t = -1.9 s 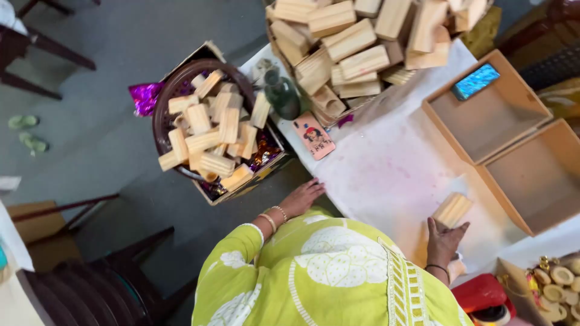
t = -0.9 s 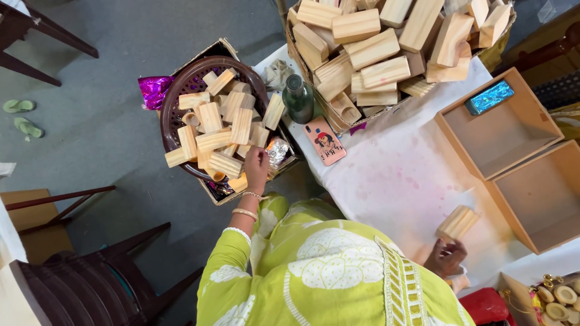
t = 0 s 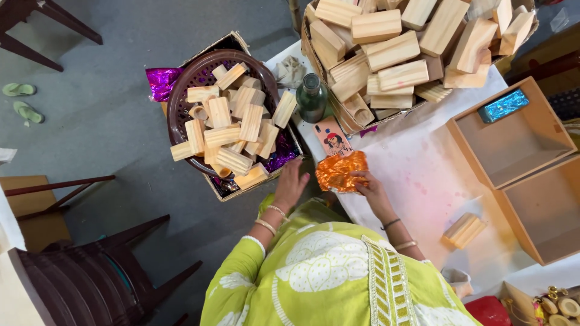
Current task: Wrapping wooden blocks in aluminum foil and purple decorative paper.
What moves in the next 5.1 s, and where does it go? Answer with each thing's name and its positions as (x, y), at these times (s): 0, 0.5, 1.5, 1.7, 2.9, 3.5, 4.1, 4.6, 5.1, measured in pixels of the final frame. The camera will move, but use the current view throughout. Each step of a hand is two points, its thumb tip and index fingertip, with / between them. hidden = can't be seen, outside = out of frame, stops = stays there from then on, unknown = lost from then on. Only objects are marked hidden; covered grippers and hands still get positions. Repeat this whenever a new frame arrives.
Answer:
orange and silver foil sheet: (342, 171) (405, 191) (448, 219) (436, 226) (444, 222) (436, 226) (450, 215) (452, 215) (436, 227)
left hand: (308, 175)/(302, 163) (340, 168)/(337, 152) (437, 225)/(448, 226) (441, 229)/(447, 230) (438, 188)/(443, 186) (468, 210)/(463, 202) (452, 183)/(449, 184) (456, 198)/(457, 201) (468, 197)/(470, 197)
right hand: (355, 186)/(351, 175) (405, 217)/(415, 194) (448, 238)/(476, 227) (455, 236)/(480, 223) (463, 239)/(480, 235) (456, 237)/(463, 234) (489, 264)/(490, 264) (475, 236)/(508, 233) (462, 229)/(464, 229)

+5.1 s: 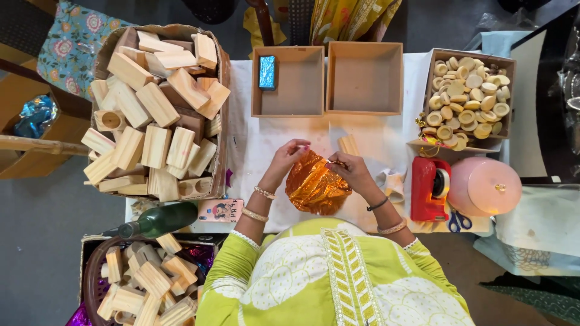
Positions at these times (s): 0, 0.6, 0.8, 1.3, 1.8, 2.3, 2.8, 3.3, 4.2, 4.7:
orange and silver foil sheet: (317, 184) (320, 180) (321, 176) (319, 162) (328, 157) (332, 156) (340, 156) (333, 159) (323, 178) (328, 176)
left hand: (305, 149)/(308, 146) (308, 149)/(306, 152) (303, 147)/(302, 150) (284, 146)/(279, 135) (310, 173)/(305, 147) (313, 179)/(310, 149) (305, 181)/(305, 155) (300, 178)/(318, 160) (302, 163)/(303, 163) (306, 164)/(307, 165)
right hand: (329, 166)/(330, 164) (339, 161)/(339, 164) (340, 160)/(339, 165) (340, 160)/(342, 149) (352, 152)/(362, 140) (355, 152)/(366, 142) (364, 149)/(377, 139) (357, 153)/(369, 142) (352, 166)/(349, 173) (361, 162)/(356, 165)

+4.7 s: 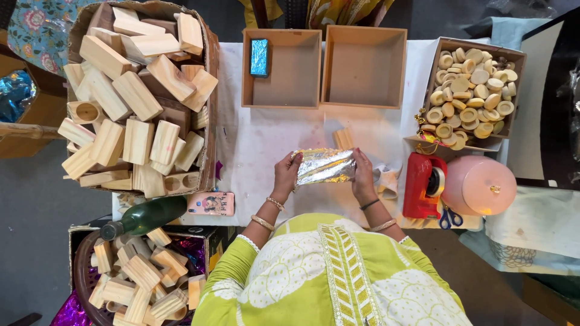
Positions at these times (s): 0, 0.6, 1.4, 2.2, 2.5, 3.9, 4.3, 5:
wooden block: (343, 139) (343, 140) (342, 140) (334, 140) (322, 148) (322, 153) (322, 153) (321, 148)
orange and silver foil sheet: (324, 167) (323, 154) (308, 155) (313, 150) (319, 146) (323, 152) (321, 146) (321, 143)
left hand: (301, 155)/(303, 156) (309, 170)/(294, 143) (312, 187)/(318, 162) (335, 174)/(330, 149) (319, 179)/(317, 162) (296, 170)/(300, 162) (306, 184)/(308, 161) (308, 154)/(306, 147)
right hand: (358, 152)/(354, 156) (346, 151)/(344, 147) (340, 146)/(353, 136) (332, 148)/(341, 132) (320, 156)/(317, 138) (330, 191)/(326, 173) (336, 169)/(336, 159) (336, 156)/(337, 151)

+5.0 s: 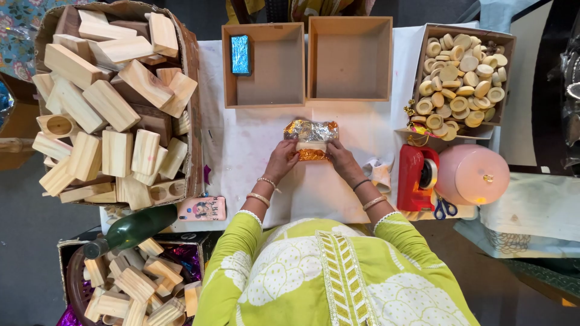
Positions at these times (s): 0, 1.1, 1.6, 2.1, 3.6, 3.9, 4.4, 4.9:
left hand: (299, 154)/(296, 147) (308, 167)/(313, 155) (308, 168)/(314, 152) (307, 170)/(314, 152) (294, 152)/(300, 137) (294, 146)/(296, 143) (294, 161)/(297, 154) (301, 163)/(309, 152)
right hand: (327, 154)/(328, 149) (328, 145)/(325, 140) (335, 153)/(334, 147) (318, 130)/(315, 117) (326, 160)/(317, 150) (327, 160)/(317, 150) (327, 160)/(317, 150) (329, 166)/(319, 151)

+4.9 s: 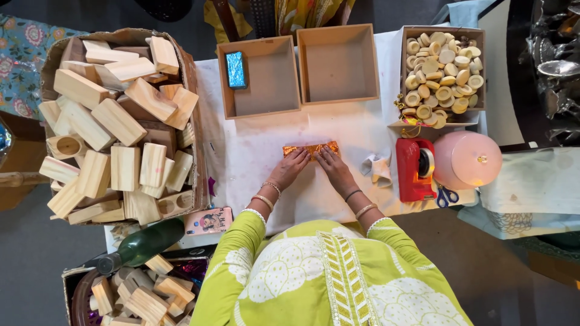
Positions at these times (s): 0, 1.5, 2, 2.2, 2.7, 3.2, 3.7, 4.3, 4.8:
right hand: (328, 166)/(316, 152) (431, 187)/(434, 183) (434, 186)/(436, 184) (433, 189)/(436, 185) (431, 193)/(436, 194) (429, 200)/(433, 199) (379, 198)/(383, 195) (318, 152)/(320, 152) (318, 153)/(327, 149)

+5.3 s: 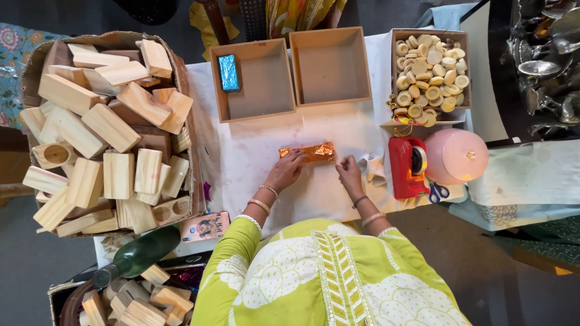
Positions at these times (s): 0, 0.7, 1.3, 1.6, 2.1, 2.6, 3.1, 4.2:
orange and silver foil sheet: (307, 153) (320, 140) (320, 138) (323, 137) (319, 136) (318, 134) (319, 133) (322, 137)
left hand: (300, 167)/(305, 155) (315, 156)/(309, 133) (320, 139)/(320, 125) (319, 135)/(320, 129) (321, 130)/(317, 129) (316, 135)/(309, 129) (316, 134)/(315, 130) (314, 145)/(320, 133)
right hand: (335, 164)/(342, 163) (318, 154)/(320, 148) (319, 143)/(322, 128) (320, 146)/(323, 126) (326, 136)/(330, 125) (323, 134)/(326, 124) (322, 135)/(324, 122) (324, 131)/(323, 127)

